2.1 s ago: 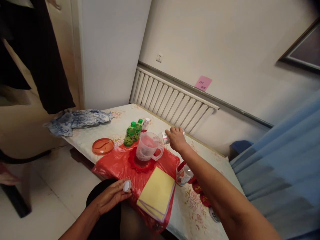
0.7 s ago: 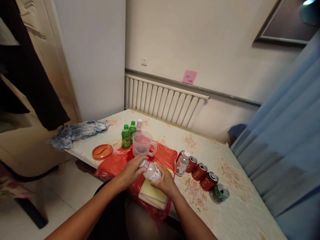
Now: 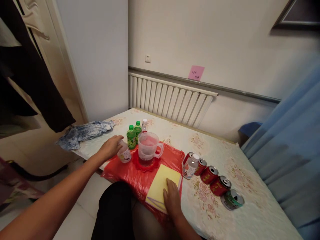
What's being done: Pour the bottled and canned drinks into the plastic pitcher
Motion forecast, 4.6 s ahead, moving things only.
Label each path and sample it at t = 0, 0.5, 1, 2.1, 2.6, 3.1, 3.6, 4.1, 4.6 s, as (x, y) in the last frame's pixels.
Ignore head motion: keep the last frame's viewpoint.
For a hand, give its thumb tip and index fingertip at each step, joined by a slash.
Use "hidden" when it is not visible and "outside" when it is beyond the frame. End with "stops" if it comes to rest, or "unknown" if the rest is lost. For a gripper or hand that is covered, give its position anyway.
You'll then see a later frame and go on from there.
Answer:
clear plastic bottle with pink and yellow label: (123, 152) (124, 146) stops
white bottle cap: (120, 142) (122, 139) (123, 135) stops
clear plastic bottle with red and white label: (190, 166) (190, 166) (190, 166) (190, 163) (174, 174) (165, 168) (168, 142) (165, 135) (165, 130)
white bottle cap: (195, 157) (195, 157) (195, 157) (194, 155) (168, 168) (148, 165) (130, 185) stops
left hand: (121, 145)/(124, 139) (124, 138)/(126, 133) (122, 136)/(121, 128) (146, 197)/(149, 196) (167, 172)/(170, 161) (153, 165)/(149, 165) (131, 181)/(134, 185) (130, 182)/(134, 182) (130, 182)/(134, 181)
right hand: (167, 190)/(165, 179) (167, 195)/(162, 185) (167, 195)/(162, 185) (187, 163)/(194, 163) (176, 182)/(176, 168) (168, 175)/(166, 163) (174, 147)/(171, 137) (169, 135)/(165, 131) (161, 132)/(159, 131)

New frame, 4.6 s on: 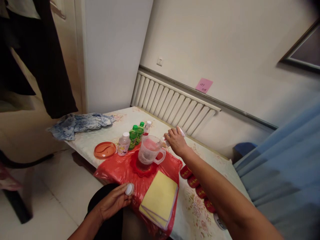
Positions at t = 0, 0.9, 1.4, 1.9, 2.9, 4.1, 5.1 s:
clear plastic bottle with red and white label: (173, 137) (173, 136) (168, 141) (164, 166) (146, 187) (117, 152) (116, 151)
white bottle cap: (130, 189) (129, 189) (129, 190) (148, 163) (140, 178) (117, 141) (117, 141)
left hand: (129, 187)/(132, 186) (128, 188)/(132, 186) (129, 188)/(131, 187) (151, 166)/(151, 159) (142, 184)/(146, 176) (119, 147)/(118, 136) (152, 188)/(151, 187)
right hand: (169, 138)/(166, 136) (168, 138)/(165, 136) (171, 145)/(170, 138) (165, 174)/(165, 161) (150, 197)/(149, 178) (160, 215)/(159, 199) (229, 226)/(236, 224)

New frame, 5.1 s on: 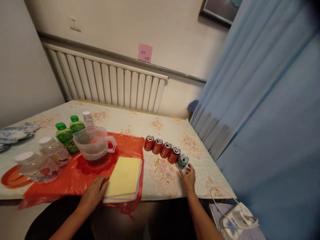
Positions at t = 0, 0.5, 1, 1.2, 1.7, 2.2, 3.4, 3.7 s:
green drink can: (182, 162) (182, 164) (149, 151) (131, 138) (101, 130) (95, 130) stops
left hand: (108, 181)/(109, 180) (112, 174)/(112, 174) (111, 177)/(111, 179) (110, 178)/(111, 180) stops
right hand: (182, 169)/(187, 164) (179, 166)/(183, 160) (146, 157)/(150, 144) (129, 143)/(129, 131) (106, 132)/(98, 123) (96, 130)/(88, 126) (94, 130)/(86, 129) (94, 131)/(86, 130)

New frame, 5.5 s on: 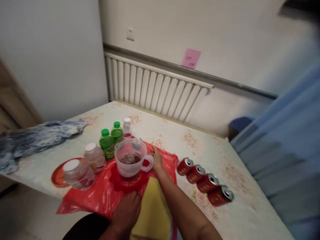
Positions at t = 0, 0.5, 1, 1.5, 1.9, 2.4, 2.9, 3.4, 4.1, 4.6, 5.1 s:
red can with black rim: (220, 195) (220, 195) (223, 195) (215, 205) (184, 177) (151, 148) (144, 146) (143, 147) stops

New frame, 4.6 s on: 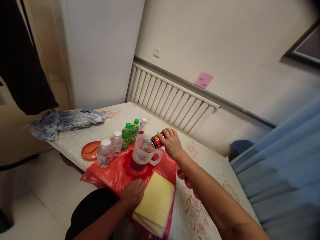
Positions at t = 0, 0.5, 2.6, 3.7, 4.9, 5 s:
red can with yellow lettering: (206, 188) (206, 188) (206, 188) (206, 189) (161, 141) (160, 141)
right hand: (161, 139)/(157, 134) (161, 138)/(157, 134) (158, 154)/(162, 148) (202, 191)/(206, 186) (166, 143)/(163, 134) (164, 141)/(161, 133)

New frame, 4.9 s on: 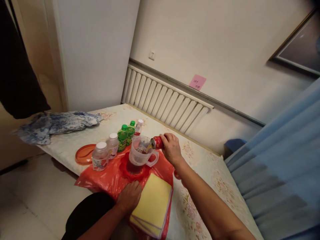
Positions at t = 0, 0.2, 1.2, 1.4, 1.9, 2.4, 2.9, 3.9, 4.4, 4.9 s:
red can with yellow lettering: (158, 143) (156, 142) (155, 141) (155, 142) (154, 142) (153, 141) (153, 142) (161, 150) stops
right hand: (162, 144)/(159, 135) (160, 142)/(157, 135) (158, 140)/(154, 135) (158, 140)/(154, 135) (157, 140)/(152, 135) (156, 140)/(152, 135) (157, 140)/(153, 136) (157, 154)/(160, 148) (175, 184)/(175, 179) (189, 181)/(195, 176)

